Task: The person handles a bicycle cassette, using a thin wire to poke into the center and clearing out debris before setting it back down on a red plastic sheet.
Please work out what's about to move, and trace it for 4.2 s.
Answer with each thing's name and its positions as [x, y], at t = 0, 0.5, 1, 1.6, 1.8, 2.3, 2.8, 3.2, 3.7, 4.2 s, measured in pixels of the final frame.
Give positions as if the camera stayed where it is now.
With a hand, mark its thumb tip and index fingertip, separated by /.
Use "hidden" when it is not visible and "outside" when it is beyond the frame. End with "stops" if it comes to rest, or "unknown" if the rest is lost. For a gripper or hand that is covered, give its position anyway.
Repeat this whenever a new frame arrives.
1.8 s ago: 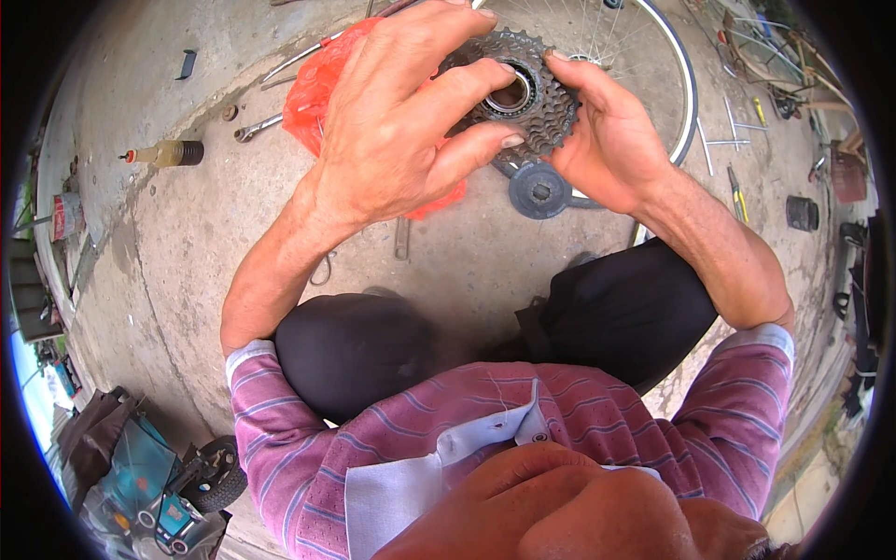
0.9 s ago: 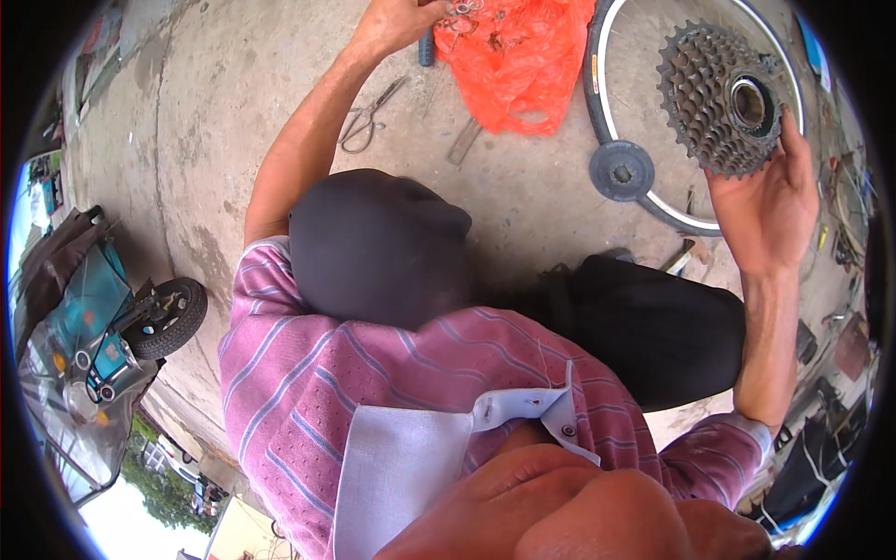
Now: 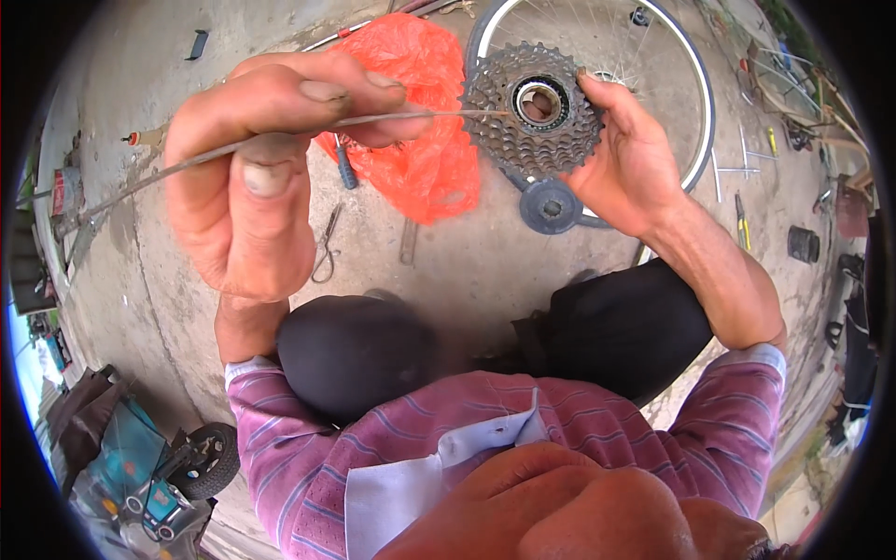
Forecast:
bicycle cassette (sprocket cluster): [532, 109] [546, 117] [537, 125] [544, 129] [532, 127] [561, 121] [576, 113] [575, 119] [561, 118] [540, 118]
thin wire spoke: [273, 136] [359, 171] [373, 211] [373, 237] [364, 259] [327, 128] [337, 120] [343, 114] [325, 130] [404, 60]
thin silver shim ring: hidden hidden hidden hidden hidden hidden hidden hidden [342, 138] [458, 88]
left hand: [246, 151]/[311, 79] [406, 165]/[439, 111] [424, 209]/[441, 139] [427, 257]/[440, 159] [395, 262]/[414, 157] [330, 94]/[336, 95] [375, 117]/[369, 112] [349, 111]/[347, 109] [333, 132]/[327, 120] [421, 92]/[424, 59]
right hand: [589, 74]/[531, 77] [590, 93]/[536, 92] [565, 119]/[523, 108] [605, 81]/[535, 79] [601, 77]/[531, 80] [634, 83]/[564, 84] [643, 80]/[572, 79] [645, 84]/[578, 84] [627, 81]/[564, 82] [596, 74]/[538, 79]

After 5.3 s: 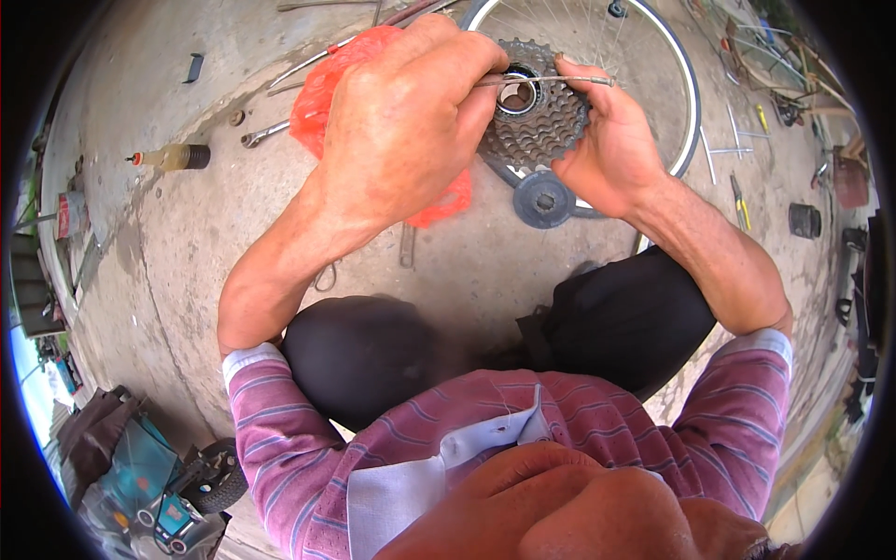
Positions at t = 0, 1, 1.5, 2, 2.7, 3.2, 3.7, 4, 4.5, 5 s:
bicycle cassette (sprocket cluster): [532, 106] [507, 112] [507, 112] [509, 111] [531, 104] [546, 105] [536, 101] [530, 101] [529, 103] [521, 105]
thin wire spoke: [529, 80] [309, 61] [302, 63] [307, 68] [338, 106] [334, 137] [330, 141] [329, 134] [326, 134] hidden
thin silver shim ring: [517, 92] [503, 105] [502, 105] [506, 104] [543, 90] [563, 92] [555, 88] [547, 88] [546, 89] [525, 96]
left hand: [487, 77]/[503, 62] [321, 61]/[377, 39] [311, 66]/[375, 45] [327, 72]/[399, 49] [343, 116]/[343, 115] [369, 121]/[365, 115] [337, 129]/[337, 132] [351, 154]/[348, 154] [339, 149]/[332, 144] [352, 155]/[344, 146]
right hand: [567, 61]/[515, 68] [554, 64]/[498, 75] [551, 64]/[494, 75] [554, 64]/[498, 75] [582, 61]/[536, 63] [597, 63]/[541, 66] [588, 59]/[533, 62] [583, 57]/[526, 63] [581, 60]/[527, 64] [569, 62]/[520, 69]

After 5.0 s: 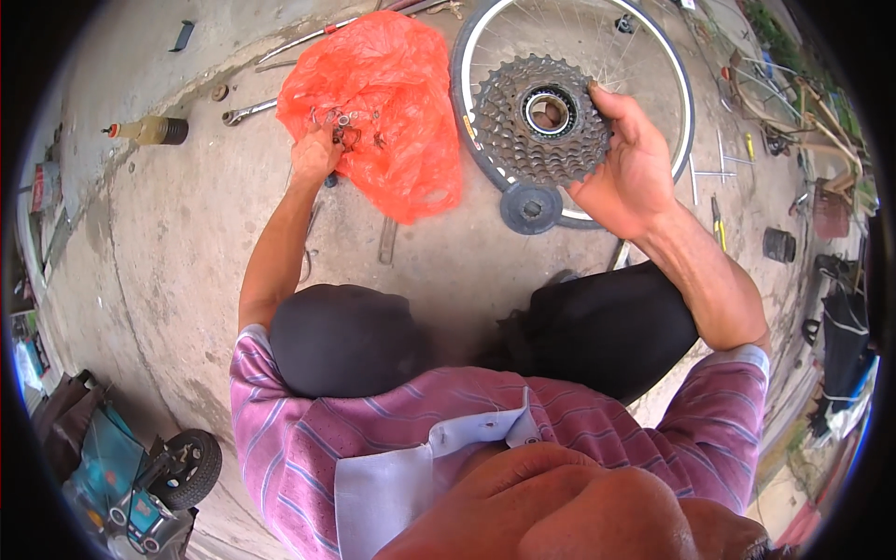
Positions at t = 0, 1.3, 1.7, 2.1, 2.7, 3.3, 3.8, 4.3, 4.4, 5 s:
bicycle cassette (sprocket cluster): [542, 120] [549, 133] [541, 132] [545, 135] [531, 123] [518, 115] [554, 87] [570, 101] [571, 101] [569, 109]
thin wire spoke: hidden hidden hidden hidden hidden [273, 135] outside [370, 2] stops
brownish metal lockring: [340, 136] [533, 125] [531, 125] [535, 127] [547, 113] [520, 109] [548, 73] [560, 86] [561, 86] [561, 93]
left hand: [336, 143]/[329, 133] [507, 143]/[549, 94] [501, 134]/[526, 104] [502, 141]/[520, 118] [303, 131]/[301, 128] [270, 117]/[274, 119] [541, 48]/[560, 15] [547, 79]/[562, 57] [554, 85]/[573, 63] [558, 103]/[573, 87]
right hand: [598, 86]/[547, 84] [589, 97]/[536, 91] [583, 96]/[530, 92] [579, 97]/[528, 96] [600, 92]/[547, 85] [579, 80]/[522, 77] [605, 56]/[537, 37] [618, 70]/[557, 53] [618, 69]/[558, 53] [613, 75]/[556, 62]

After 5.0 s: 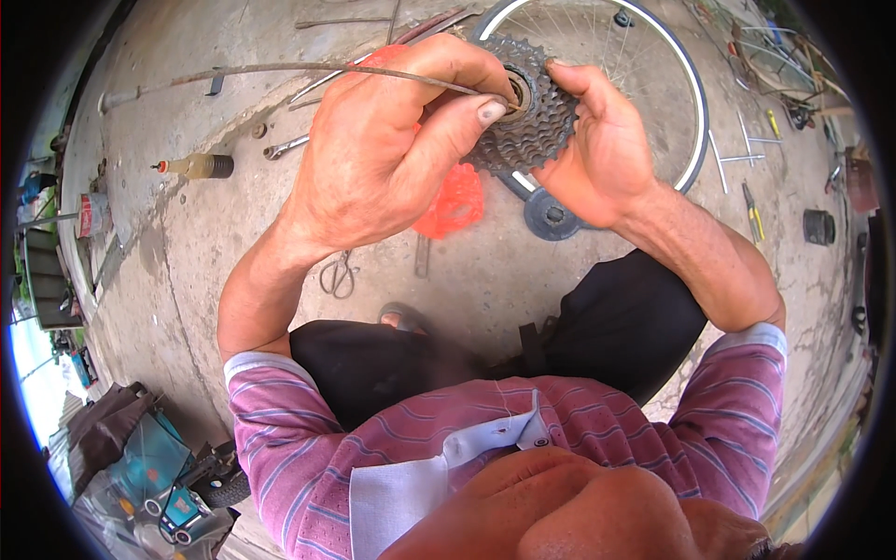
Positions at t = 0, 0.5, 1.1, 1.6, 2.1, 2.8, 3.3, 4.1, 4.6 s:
bicycle cassette (sprocket cluster): [524, 106] [522, 110] [519, 114] [528, 118] [522, 117] [523, 130] [523, 109] [499, 109] [495, 129]
thin wire spoke: [319, 66] [304, 57] [296, 58] [332, 99] [292, 61] outside [460, 1] [354, 20] [303, 43]
brownish metal lockring: [512, 94] [508, 98] [503, 103] [516, 101] [506, 107] [526, 103] [513, 100] [492, 95] [489, 116]
left hand: [478, 102]/[494, 86] [472, 96]/[490, 76] [473, 89]/[488, 67] [488, 102]/[503, 81] [475, 85]/[490, 62] [476, 87]/[477, 68] [472, 78]/[459, 56] [440, 62]/[456, 53] [445, 89]/[469, 77]

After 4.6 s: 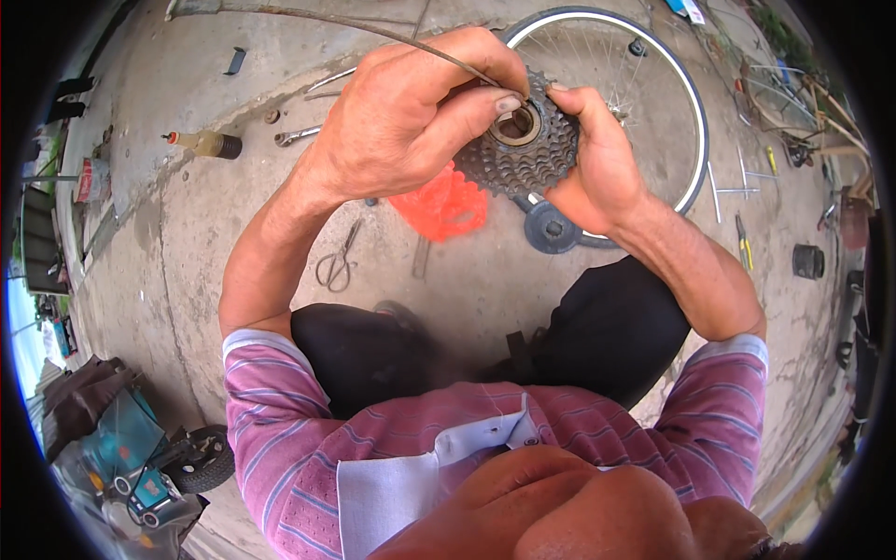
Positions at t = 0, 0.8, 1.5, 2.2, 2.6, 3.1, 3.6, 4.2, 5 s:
bicycle cassette (sprocket cluster): [519, 136] [526, 125] [532, 115] [531, 119] [532, 128] [529, 123] [530, 109] [514, 102] [509, 96]
thin wire spoke: [364, 27] [420, 31] [427, 30] [355, 20] [444, 25] [367, 24] [381, 30] [391, 20] [415, 8]
brownish metal lockring: [515, 123] [520, 114] [525, 105] [522, 107] [521, 114] [517, 109] [514, 92] [508, 87] [499, 80]
left hand: [488, 92]/[509, 85] [483, 100]/[494, 89] [477, 95]/[489, 80] [498, 85]/[514, 67] [510, 91]/[520, 79] [504, 88]/[512, 67] [509, 61]/[512, 44] [501, 45]/[510, 34] [479, 50]/[488, 39]

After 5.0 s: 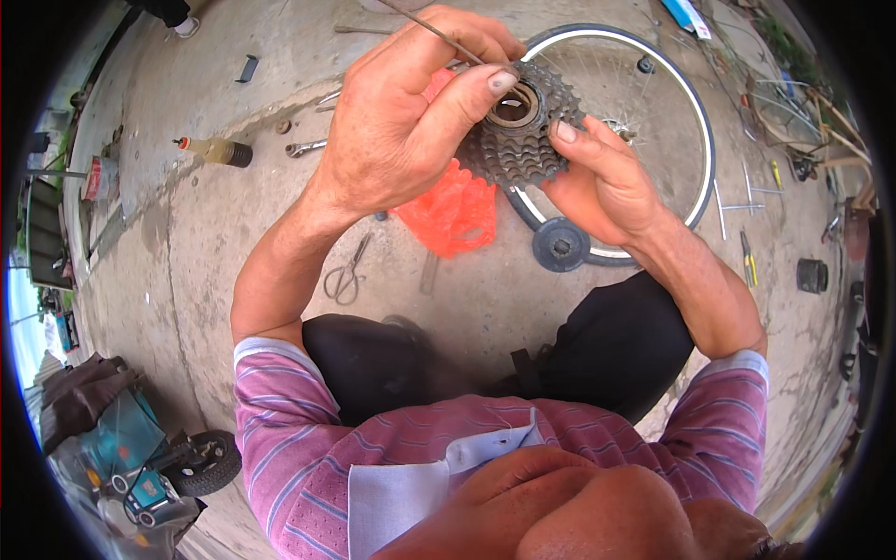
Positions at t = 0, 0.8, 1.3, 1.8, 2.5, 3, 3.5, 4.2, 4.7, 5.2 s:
bicycle cassette (sprocket cluster): [524, 122] [520, 130] [519, 132] [521, 131] [530, 113] [528, 113] [526, 113] [531, 110] [541, 107] [544, 112]
thin wire spoke: [434, 31] [444, 38] [446, 37] [440, 32] [406, 25] [408, 23] [372, 20] [327, 25] [378, 26] [352, 31]
left hand: [496, 76]/[505, 65] [506, 88]/[510, 79] [497, 93]/[502, 88] [501, 91]/[504, 86] [486, 87]/[488, 78] [483, 79]/[485, 69] [477, 77]/[485, 66] [475, 64]/[486, 55] [497, 94]/[501, 78] [515, 104]/[523, 87]

